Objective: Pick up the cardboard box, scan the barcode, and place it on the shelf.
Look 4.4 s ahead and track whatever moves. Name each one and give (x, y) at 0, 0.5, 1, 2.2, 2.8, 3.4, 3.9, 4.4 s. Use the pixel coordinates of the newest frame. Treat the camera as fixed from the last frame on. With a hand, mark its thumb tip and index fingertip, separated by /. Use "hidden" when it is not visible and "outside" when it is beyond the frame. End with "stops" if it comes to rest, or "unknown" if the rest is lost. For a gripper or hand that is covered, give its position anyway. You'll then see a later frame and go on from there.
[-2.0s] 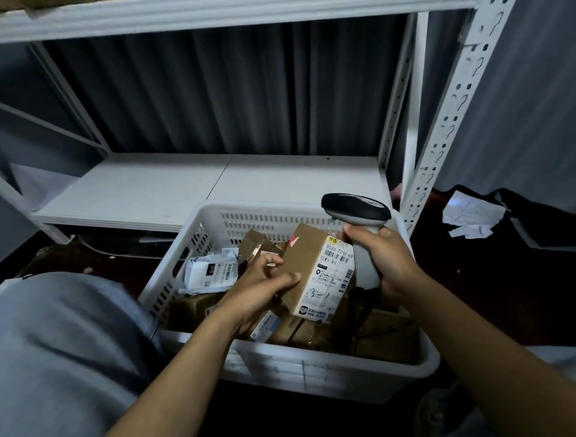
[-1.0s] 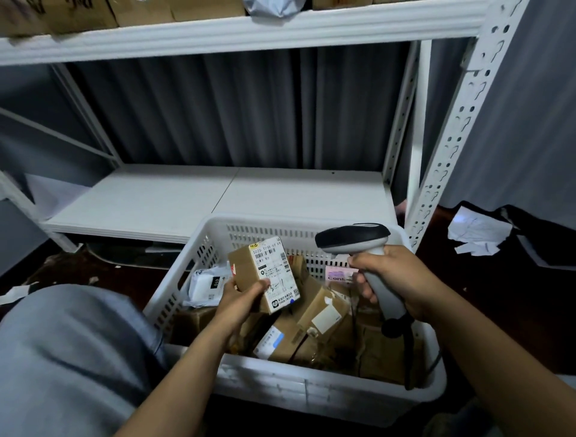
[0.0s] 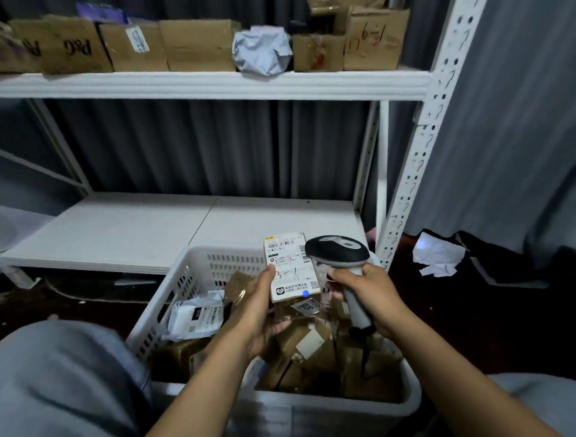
handheld barcode scanner: (340, 259) (402, 154) outside outside (328, 218) (358, 283) (360, 292) (354, 266)
small cardboard box with 3018 sticker: (292, 275) (334, 178) (309, 2) (320, 13) (321, 5) stops
small cardboard box marked 3-3: (308, 344) (308, 344) (308, 344) (308, 344) (308, 344) (322, 325) (306, 311) (308, 276)
left hand: (274, 265)/(281, 272) (336, 170)/(329, 174) outside (307, 14)/outside (273, 241)/(271, 219) (318, 330)/(318, 325) (322, 336)/(284, 315) (286, 284)/(279, 289)
right hand: (329, 270)/(330, 269) (375, 163)/(371, 165) outside (381, 12)/(386, 15) (320, 233)/(329, 234) (351, 295)/(360, 297) (352, 303)/(361, 307) (345, 278)/(350, 277)

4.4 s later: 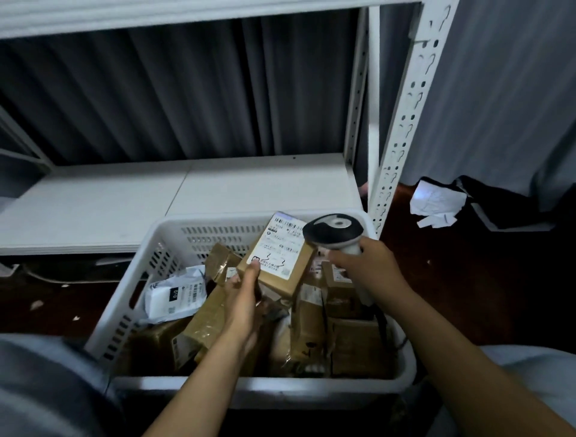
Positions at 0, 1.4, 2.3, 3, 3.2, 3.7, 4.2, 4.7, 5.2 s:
handheld barcode scanner: (337, 237) (328, 240) (331, 225) outside outside outside outside outside outside
small cardboard box marked 3-3: (279, 255) (237, 279) (261, 265) outside outside outside outside outside outside
left hand: (259, 262)/(256, 266) (255, 309)/(223, 282) (243, 263)/(250, 262) outside outside outside outside outside outside
right hand: (327, 251)/(333, 250) (318, 254)/(325, 266) (319, 241)/(321, 248) outside outside outside outside outside outside

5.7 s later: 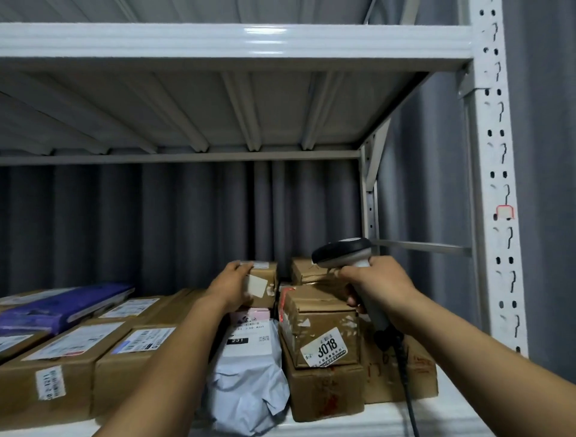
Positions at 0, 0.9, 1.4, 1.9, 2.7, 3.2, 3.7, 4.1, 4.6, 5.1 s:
handheld barcode scanner: (347, 258) outside hidden hidden hidden hidden outside outside outside hidden
left hand: (252, 296)/(251, 261) outside/(249, 375) unknown
right hand: (336, 273)/(342, 280) outside unknown

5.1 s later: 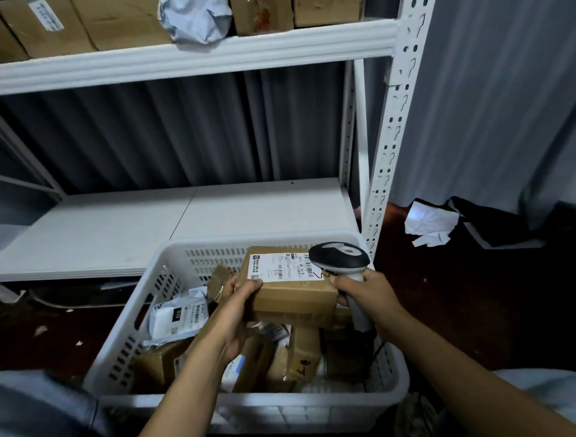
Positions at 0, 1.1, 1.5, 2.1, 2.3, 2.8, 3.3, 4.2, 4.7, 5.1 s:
handheld barcode scanner: (342, 264) (337, 263) (335, 260) (309, 205) (286, 152) outside outside outside outside outside
larger taped cardboard box: (290, 285) (252, 278) (251, 275) (225, 219) (192, 185) (82, 61) (74, 9) outside outside outside
left hand: (262, 283)/(251, 273) (233, 284)/(223, 255) (227, 274)/(218, 253) (186, 216)/(188, 210) (141, 188)/(147, 184) outside outside outside outside outside
right hand: (331, 278)/(333, 278) (343, 284)/(347, 277) (340, 281)/(343, 275) (286, 222)/(291, 209) (255, 162)/(264, 161) outside outside outside outside outside

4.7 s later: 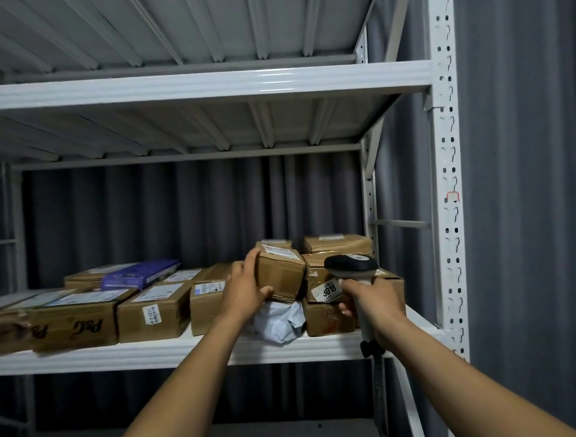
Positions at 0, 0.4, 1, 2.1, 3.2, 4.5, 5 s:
handheld barcode scanner: (354, 271) (334, 272) (318, 277) (332, 341) outside outside outside
left hand: (272, 287)/(258, 246) (267, 293)/(243, 243) (220, 301)/(226, 285) (242, 385)/(236, 347) outside outside outside
right hand: (339, 280)/(343, 285) (321, 282)/(328, 286) (306, 289)/(312, 291) (321, 362)/(330, 364) outside outside outside

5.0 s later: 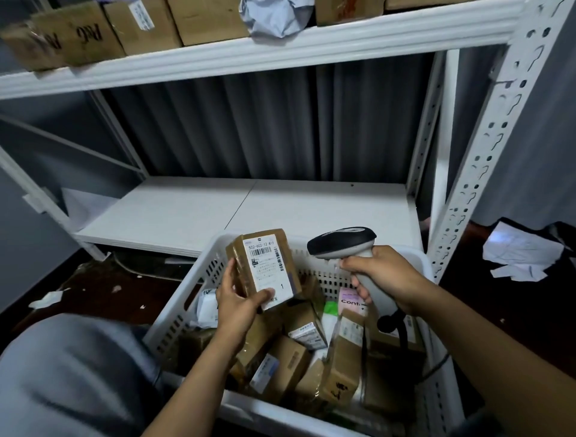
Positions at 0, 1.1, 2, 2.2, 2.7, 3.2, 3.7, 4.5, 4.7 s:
handheld barcode scanner: (347, 250) (349, 223) outside outside outside outside outside outside outside
small cardboard box with label marked 1: (265, 269) (275, 250) outside outside outside outside outside outside outside
left hand: (275, 292)/(235, 253) (258, 250)/(258, 244) outside outside outside outside outside outside outside
right hand: (341, 264)/(350, 277) (333, 238)/(333, 241) outside outside outside outside outside outside outside

